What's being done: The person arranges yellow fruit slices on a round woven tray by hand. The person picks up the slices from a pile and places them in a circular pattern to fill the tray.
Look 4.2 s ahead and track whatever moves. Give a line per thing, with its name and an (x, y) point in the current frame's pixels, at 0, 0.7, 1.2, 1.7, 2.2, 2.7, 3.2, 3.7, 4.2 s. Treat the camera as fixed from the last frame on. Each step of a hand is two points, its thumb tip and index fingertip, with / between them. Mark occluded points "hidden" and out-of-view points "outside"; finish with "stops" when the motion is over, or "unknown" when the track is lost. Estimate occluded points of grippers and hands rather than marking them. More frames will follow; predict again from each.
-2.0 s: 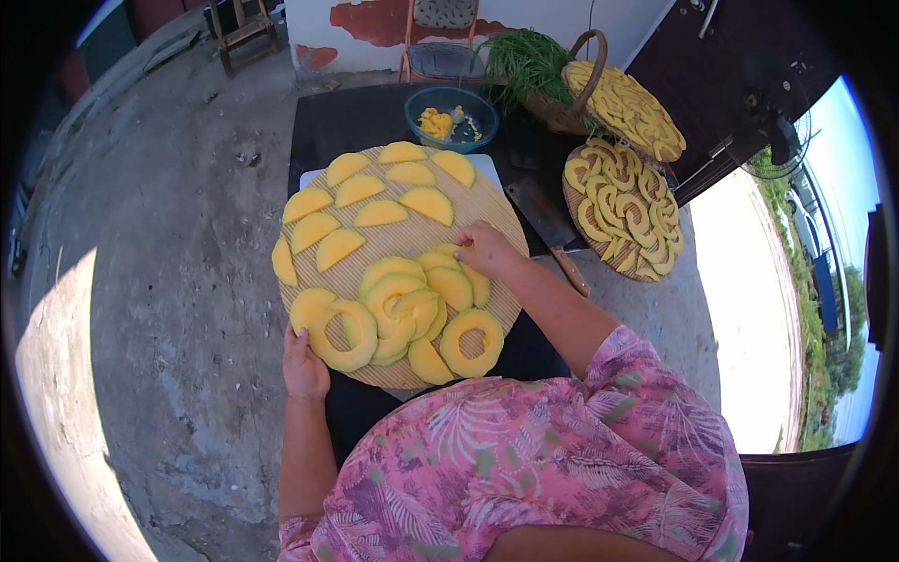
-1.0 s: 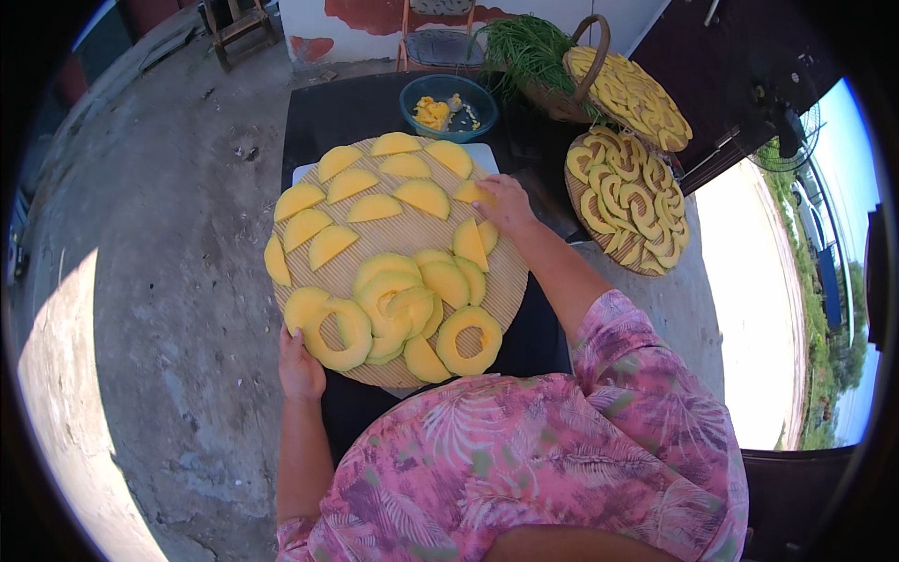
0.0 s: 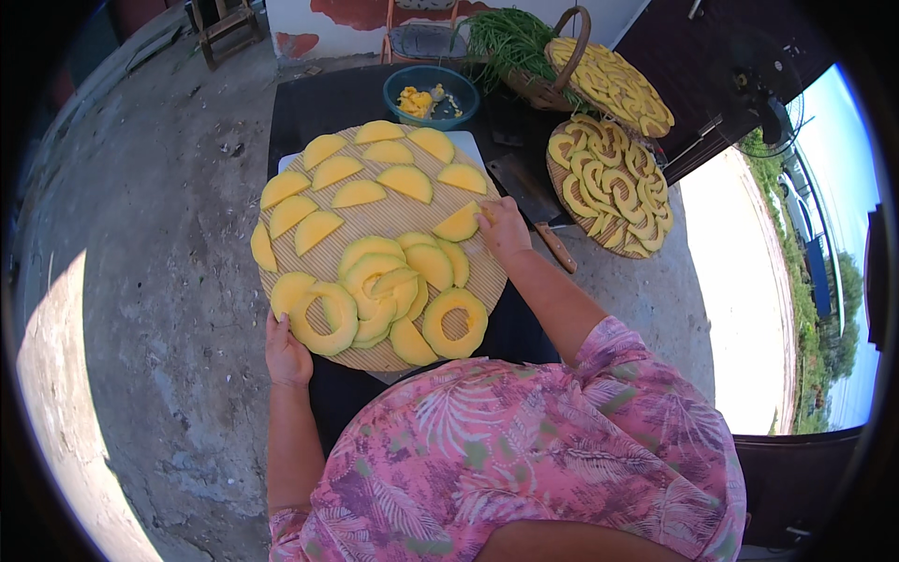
yellow half-moon slice: (458, 222) (456, 222) (450, 226) (446, 205) stops
yellow half-moon slice: (486, 212) (493, 221) (488, 237) stops
yellow half-moon slice: (431, 266) (431, 266) (431, 266) (431, 266) (427, 261) (425, 212) (391, 217) stops
yellow half-moon slice: (416, 240) (416, 240) (416, 240) (416, 240) (416, 240) (416, 240) (416, 240) (418, 251) (457, 226)
right hand: (480, 220)/(485, 204) (482, 232)/(490, 205) (463, 234)/(457, 217) (455, 216)/(459, 212) (432, 267)/(443, 248) (434, 220)/(440, 210) (398, 201)/(392, 196) (425, 257)/(428, 236) (471, 213)/(468, 207)

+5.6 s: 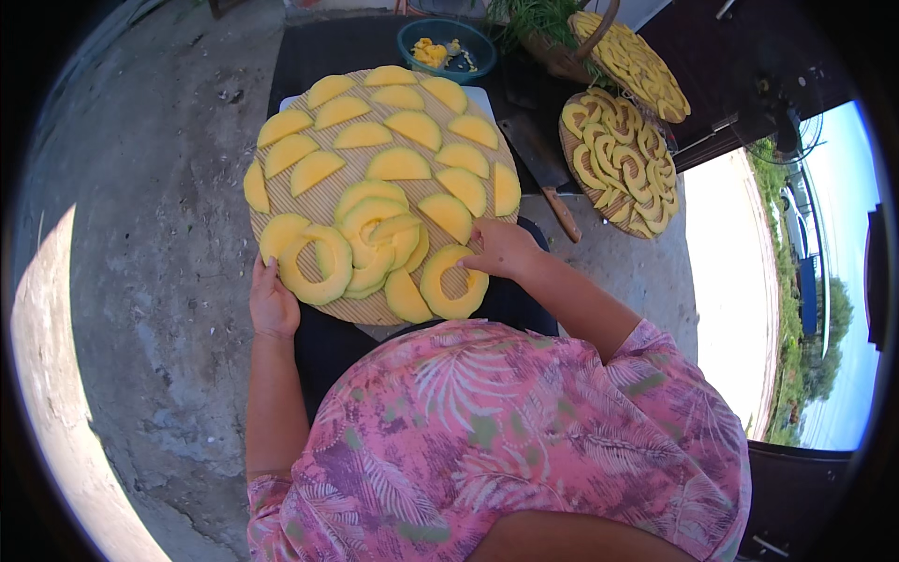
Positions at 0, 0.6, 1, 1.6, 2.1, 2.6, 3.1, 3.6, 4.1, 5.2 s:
yellow ring slice with wide hole: (454, 281) (464, 279) (473, 271) (479, 244) (469, 254) stops
thick yellow ring slice: (371, 223) (371, 223) (371, 223) (371, 223) (371, 223) (397, 213) (443, 190) (396, 218) (355, 240) (284, 255)
round yellow slice with seedy centre: (371, 192) (371, 192) (371, 192) (371, 192) (371, 192) (371, 192) (371, 192) (362, 216) (364, 225) (394, 170)
small curved yellow slice: (395, 225) (395, 225) (395, 225) (395, 225) (394, 226) (416, 193) (458, 171) hidden hidden (289, 165)
right hand: (469, 259)/(479, 242) (482, 265)/(485, 258) (494, 249)/(490, 244) (479, 212)/(477, 193) (410, 229)/(417, 204) (435, 204)/(436, 194) (480, 187)/(481, 191) (434, 204)/(441, 210) (396, 220)/(401, 228) (420, 165)/(422, 164)

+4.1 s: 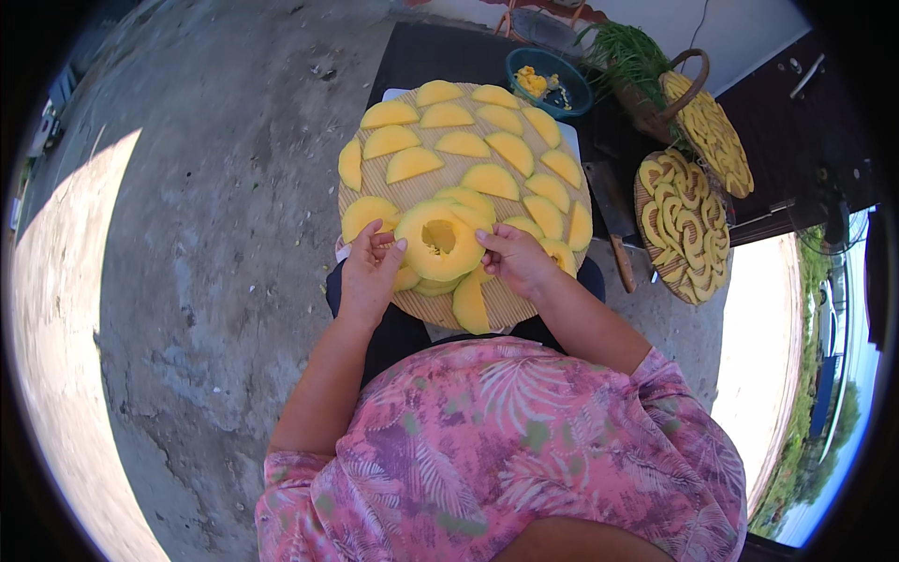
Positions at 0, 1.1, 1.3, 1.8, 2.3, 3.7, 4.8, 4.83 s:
thick yellow ring slice: (438, 239) (365, 234) (365, 233) (356, 240) (361, 241) (482, 249) stops
round yellow slice with seedy centre: (451, 228) (492, 184) (464, 200) (434, 200) stops
solid round yellow slice: (480, 252) (480, 252) (480, 252) (480, 252) (476, 255) (534, 216) (521, 240) (523, 239)
yellow half-moon slice: (469, 303) (469, 303) (469, 303) (469, 303) (469, 303) (469, 303) (483, 322) (487, 319)
left hand: (399, 244)/(385, 224) (340, 240)/(346, 228) (339, 242)/(344, 228) (331, 247)/(336, 235) (334, 247)/(339, 235) (468, 250)/(457, 225) (466, 334)/(481, 317) (468, 333)/(482, 316)
right hand: (479, 231)/(481, 239) (512, 186)/(512, 186) (493, 194)/(489, 199) (485, 210)/(487, 200) (485, 256)/(496, 236) (552, 218)/(551, 223) (542, 236)/(546, 244) (544, 235)/(548, 243)

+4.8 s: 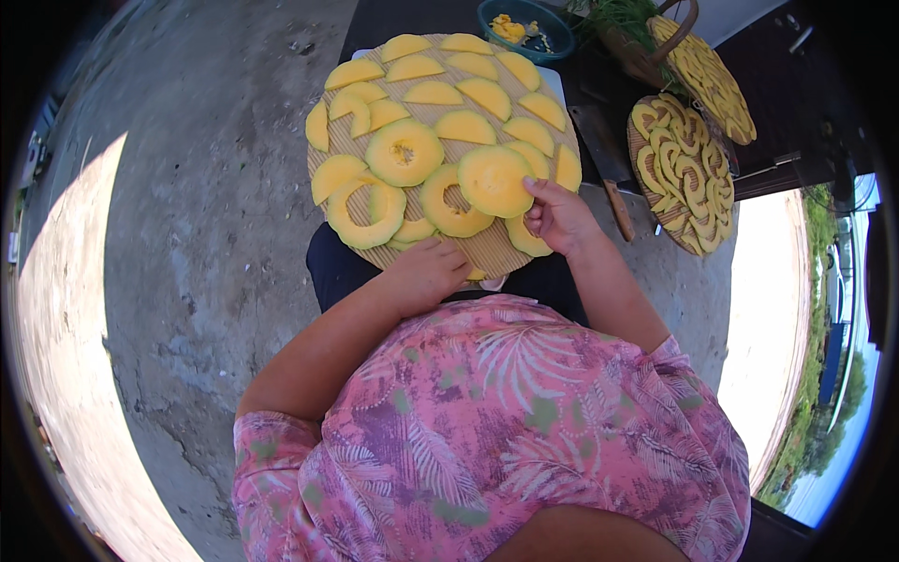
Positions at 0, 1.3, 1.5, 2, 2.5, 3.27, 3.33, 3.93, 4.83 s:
solid round yellow slice: (496, 181) (489, 188) (489, 187) (488, 194) (525, 164) (482, 159) (487, 158) (472, 157) (472, 157)
C-shaped yellow slice: hidden (431, 227) (416, 226) (411, 256) (419, 267) (424, 267) (425, 265) (445, 263) (445, 263)
left hand: (453, 290)/(467, 271) (417, 243)/(430, 218) (398, 232)/(421, 204) (380, 251)/(375, 232) (386, 274)/(379, 266) (368, 244)/(363, 240) (371, 240)/(366, 237) (378, 218)/(368, 206) (304, 183)/(316, 183)
right hand: (527, 180)/(533, 189) (510, 204)/(519, 191) (511, 200)/(519, 188) (512, 197)/(519, 191) (545, 174)/(551, 174) (501, 162)/(499, 166) (505, 162)/(503, 166) (507, 180)/(505, 163) (564, 181)/(563, 177)

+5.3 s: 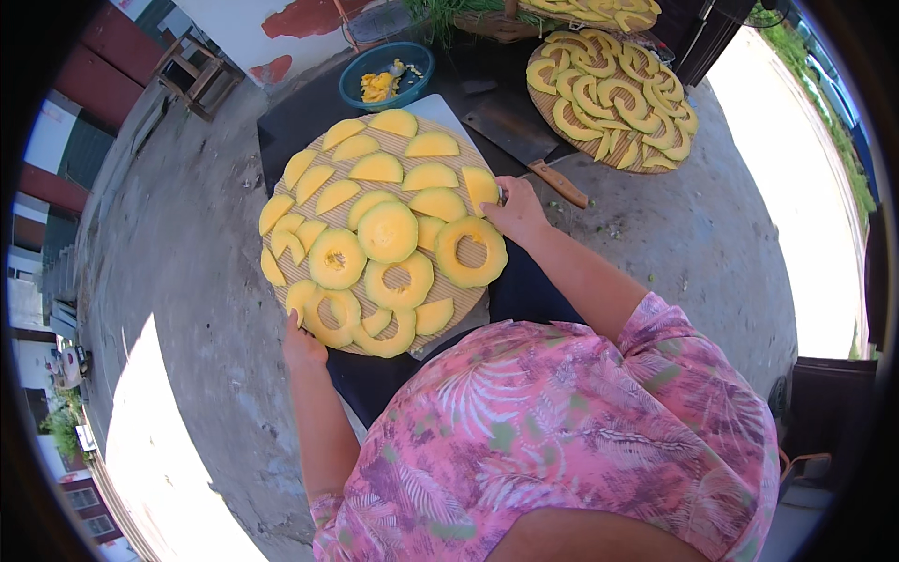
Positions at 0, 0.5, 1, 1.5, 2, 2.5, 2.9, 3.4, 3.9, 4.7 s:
yellow ring slice with wide hole: (471, 251) (469, 254) (473, 258) (459, 275) (452, 297) (439, 295) (429, 297) (394, 272) (346, 272) (351, 280)
broken yellow arc piece: hidden hidden hidden hidden hidden (458, 264) (456, 258) (435, 253) (446, 358) (479, 261)
left hand: (292, 311)/(300, 305) (357, 283)/(326, 265) (447, 300)/(439, 275) (441, 276)/(437, 263) (435, 274)/(431, 275) (415, 276)/(414, 273) (404, 272)/(407, 265) (436, 292)/(432, 272) (381, 277)/(381, 269) (377, 286)/(379, 281)
right hand: (485, 208)/(496, 188) (490, 251)/(502, 226) (490, 250)/(495, 231) (466, 267)/(466, 257) (440, 268)/(455, 267) (466, 278)/(468, 267) (470, 279)/(460, 267) (448, 272)/(443, 260) (453, 318)/(435, 322) (489, 258)/(486, 270)

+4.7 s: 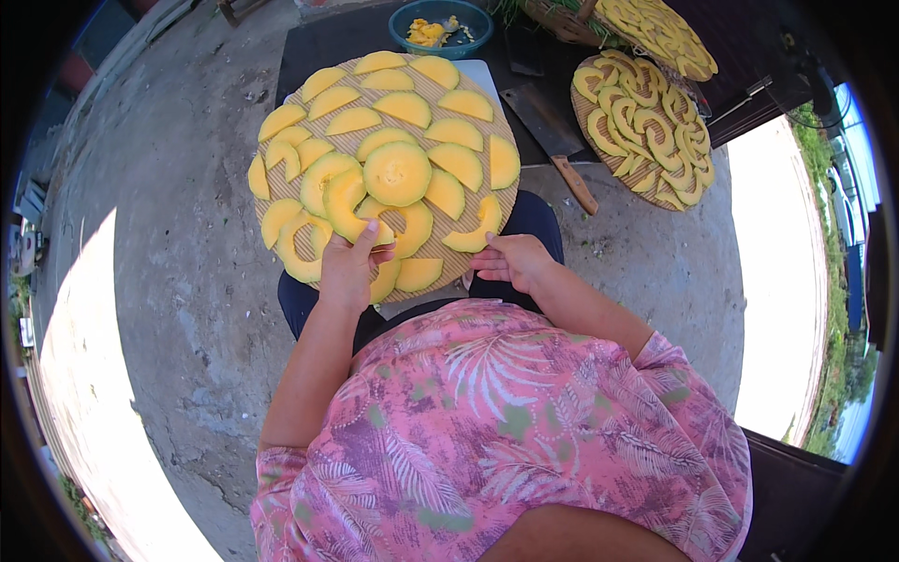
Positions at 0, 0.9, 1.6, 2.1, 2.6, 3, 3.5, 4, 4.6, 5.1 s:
yellow ring slice with wide hole: (346, 209) (461, 248) (470, 251) (477, 244) stops
solid round yellow slice: (398, 174) (398, 174) (398, 174) (398, 174) (398, 174) (398, 174) (398, 174) (402, 175) (392, 152) (228, 205)
left hand: (372, 223)/(375, 220) (436, 274)/(446, 245) (425, 272)/(422, 245) (453, 291)/(461, 264) (454, 293)/(460, 266) (455, 292)/(460, 264) (443, 273)/(444, 247) (410, 209)/(382, 154) (400, 172)/(384, 146) (207, 218)/(218, 207)
right hand: (489, 233)/(481, 243) (475, 220)/(475, 238) (496, 209)/(490, 210) (484, 196)/(487, 189) (494, 200)/(498, 194) (489, 219)/(498, 198) (495, 202)/(504, 181) (516, 184)/(529, 168) (518, 166)/(515, 164) (520, 149)/(502, 155)

